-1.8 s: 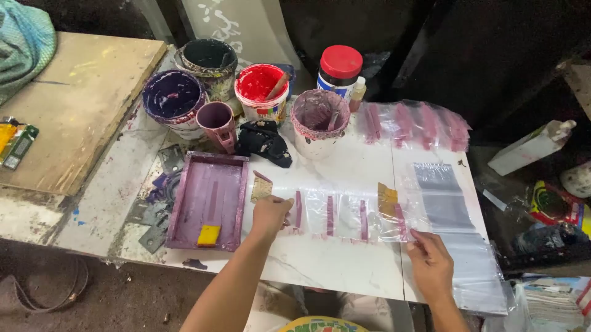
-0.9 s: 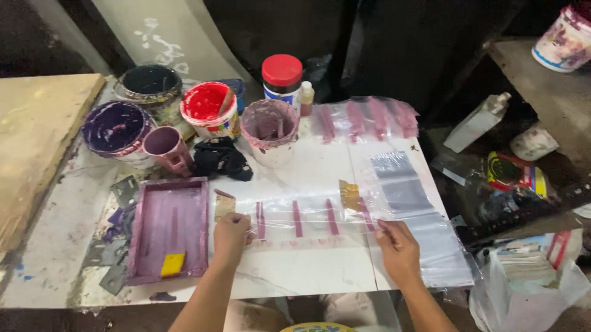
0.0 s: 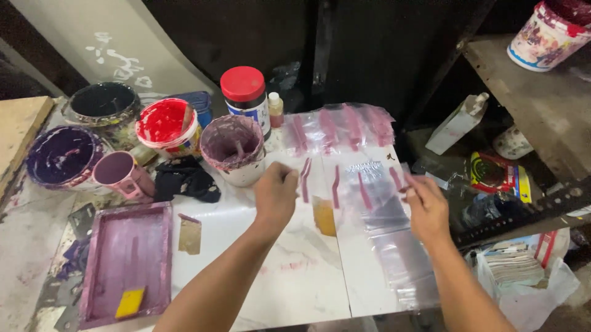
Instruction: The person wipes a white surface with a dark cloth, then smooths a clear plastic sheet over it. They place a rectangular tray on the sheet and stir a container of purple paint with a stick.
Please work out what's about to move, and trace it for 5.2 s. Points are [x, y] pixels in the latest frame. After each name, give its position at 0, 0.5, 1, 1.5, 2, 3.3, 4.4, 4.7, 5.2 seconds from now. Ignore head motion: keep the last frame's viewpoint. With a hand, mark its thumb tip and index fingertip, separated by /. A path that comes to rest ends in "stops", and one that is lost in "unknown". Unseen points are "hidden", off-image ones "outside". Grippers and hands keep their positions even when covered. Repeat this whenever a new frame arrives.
clear plastic sheet with pink stripes: [351, 184] [355, 115] [341, 124] [336, 127] stops
dark cloth: [186, 181] [186, 181] [186, 181] [186, 181] [186, 181] [264, 260] [230, 265] [251, 288] [272, 282]
left hand: [294, 171]/[293, 174] [307, 103]/[307, 106] [295, 110]/[286, 107] [320, 175]/[314, 156] [206, 275]/[195, 259] [221, 301]/[213, 285] [206, 313]/[189, 271] [218, 311]/[196, 270] [253, 281]/[249, 288]
right hand: [407, 189]/[403, 178] [411, 113]/[409, 102] [394, 128]/[398, 112] [365, 143]/[367, 139] [204, 207]/[185, 194] [271, 278]/[280, 245] [204, 299]/[196, 264] [250, 298]/[244, 272] [270, 282]/[275, 286]

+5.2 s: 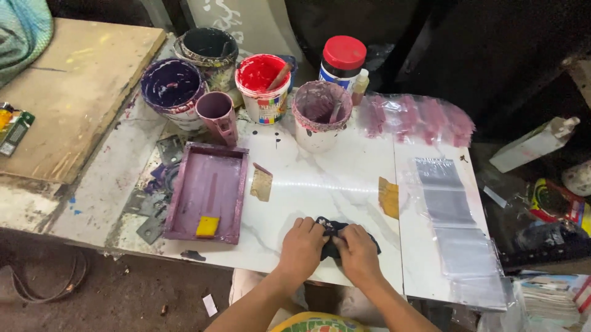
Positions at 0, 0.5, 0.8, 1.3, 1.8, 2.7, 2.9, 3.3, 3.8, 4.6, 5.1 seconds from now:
dark cloth: [340, 240] [325, 227] [325, 226] [311, 210] [346, 187] [352, 241] [363, 264] [357, 208] [355, 196] [352, 228] [305, 179]
left hand: [322, 235]/[318, 239] [294, 220]/[293, 205] [331, 241]/[324, 217] [329, 237]/[303, 201] [364, 208]/[344, 179] [311, 233]/[300, 204] [310, 242]/[299, 213] [315, 244]/[301, 214] [313, 242]/[299, 211] [300, 237]/[284, 205] [292, 241]/[271, 203]
right hand: [338, 239]/[342, 244] [367, 229]/[371, 217] [403, 238]/[375, 214] [376, 240]/[373, 213] [385, 239]/[383, 214] [327, 241]/[337, 216] [338, 268]/[343, 241] [327, 210]/[343, 182] [326, 193]/[342, 171] [321, 235]/[334, 205] [282, 188]/[287, 162]

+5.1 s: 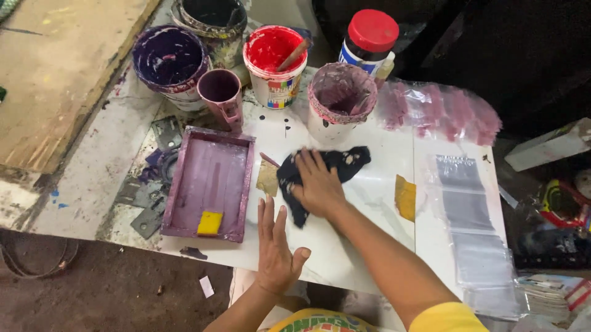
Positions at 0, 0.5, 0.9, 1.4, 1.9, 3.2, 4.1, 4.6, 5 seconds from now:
dark cloth: [316, 175] [391, 271] [363, 232] [361, 265] [361, 248] [314, 184] [311, 187] [392, 248] [355, 245]
left hand: [307, 254]/[284, 208] [306, 256]/[288, 208] [311, 254]/[296, 208] [314, 253]/[299, 209] [312, 252]/[297, 211] [311, 248]/[291, 206] [294, 261]/[277, 208] [305, 247]/[291, 208] [307, 251]/[296, 210]
right hand: [292, 185]/[298, 155] [361, 280]/[373, 242] [331, 234]/[344, 204] [330, 275]/[339, 238] [383, 239]/[377, 231] [290, 208]/[297, 174] [299, 195]/[296, 171] [377, 259]/[383, 229] [333, 263]/[339, 230]

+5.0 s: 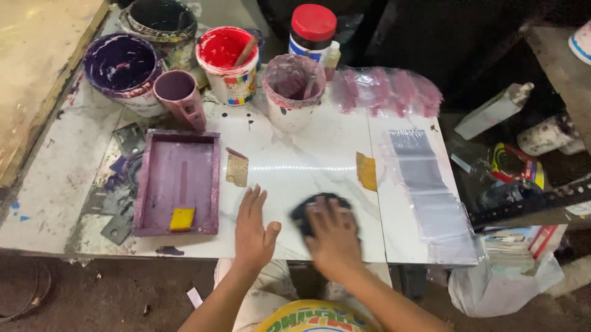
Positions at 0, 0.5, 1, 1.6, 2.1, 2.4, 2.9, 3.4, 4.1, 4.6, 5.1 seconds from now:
dark cloth: [324, 219] [354, 250] [353, 203] [329, 162] [327, 232] [375, 234] [326, 231] [312, 210] [309, 168] [324, 219] [275, 240]
left hand: [276, 225]/[265, 193] [278, 225]/[271, 196] [302, 225]/[286, 193] [306, 224]/[284, 187] [306, 233]/[288, 199] [308, 228]/[291, 194] [313, 252]/[309, 204] [322, 207]/[304, 177] [317, 167]/[297, 142] [333, 224]/[339, 200] [295, 253]/[285, 217]
right hand: [307, 238]/[309, 208] [335, 277]/[342, 240] [328, 213]/[331, 186] [303, 166]/[315, 141] [310, 248]/[300, 233] [358, 243]/[360, 220] [331, 225]/[327, 204] [361, 212]/[363, 195] [367, 209]/[367, 191] [395, 210]/[388, 190] [390, 208]/[381, 190]

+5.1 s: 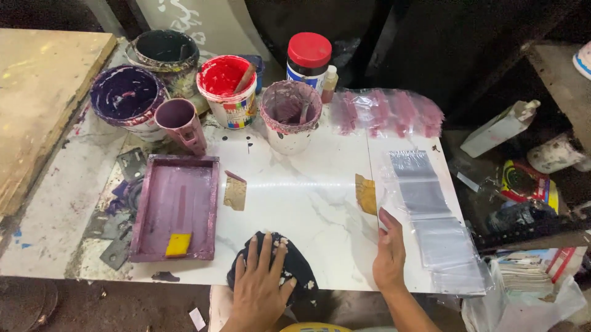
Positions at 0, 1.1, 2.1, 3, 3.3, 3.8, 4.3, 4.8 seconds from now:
dark cloth: [272, 267] [315, 229] [302, 244] [278, 203] [311, 262] [345, 230] [318, 210] [312, 244]
left hand: [293, 280]/[283, 243] [345, 245]/[331, 206] [299, 242]/[290, 208] [282, 257]/[256, 214] [280, 255]/[257, 214] [297, 251]/[276, 218] [297, 252]/[275, 218] [316, 269]/[306, 229]
right hand: [389, 236]/[381, 215] [386, 235]/[380, 213] [314, 259]/[310, 239] [263, 224]/[259, 200] [305, 286]/[296, 262] [333, 238]/[332, 214] [307, 218]/[306, 200] [294, 278]/[294, 232]

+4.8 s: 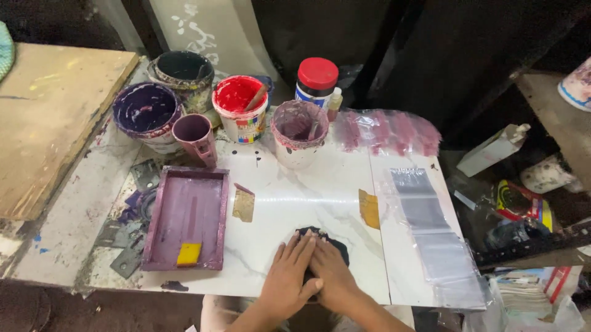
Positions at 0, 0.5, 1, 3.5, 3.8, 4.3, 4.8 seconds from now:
dark cloth: [319, 254] [320, 250] [283, 202] [251, 160] stops
left hand: [324, 278]/[313, 239] [320, 266]/[313, 238] [315, 240]/[293, 216] [322, 302]/[331, 292] [327, 234]/[321, 214] [315, 228]/[311, 215] [315, 229]/[310, 216]
right hand: [300, 288]/[300, 243] [363, 264]/[362, 241] [356, 268]/[355, 248] [435, 261]/[438, 248] [448, 260]/[458, 248] [442, 261]/[451, 255] [447, 243]/[459, 242]

